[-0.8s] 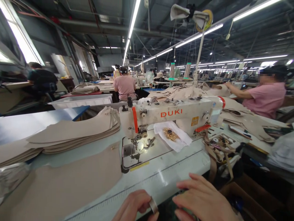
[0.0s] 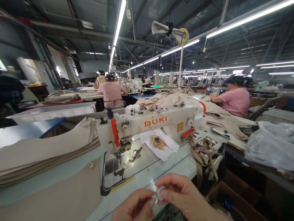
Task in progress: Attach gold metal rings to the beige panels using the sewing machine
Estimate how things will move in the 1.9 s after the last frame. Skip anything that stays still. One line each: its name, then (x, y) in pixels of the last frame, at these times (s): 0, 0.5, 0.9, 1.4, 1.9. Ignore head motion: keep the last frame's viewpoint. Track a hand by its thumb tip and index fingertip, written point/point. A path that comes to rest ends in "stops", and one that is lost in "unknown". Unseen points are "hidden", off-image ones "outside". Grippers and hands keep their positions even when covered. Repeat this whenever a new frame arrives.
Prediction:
white thread bobbin: (161, 193) (162, 186) (169, 179) (182, 170) (183, 172)
right hand: (162, 196)/(156, 188) (162, 201)/(157, 184) (166, 190)/(162, 178) (180, 177)/(177, 167) (182, 181)/(177, 168)

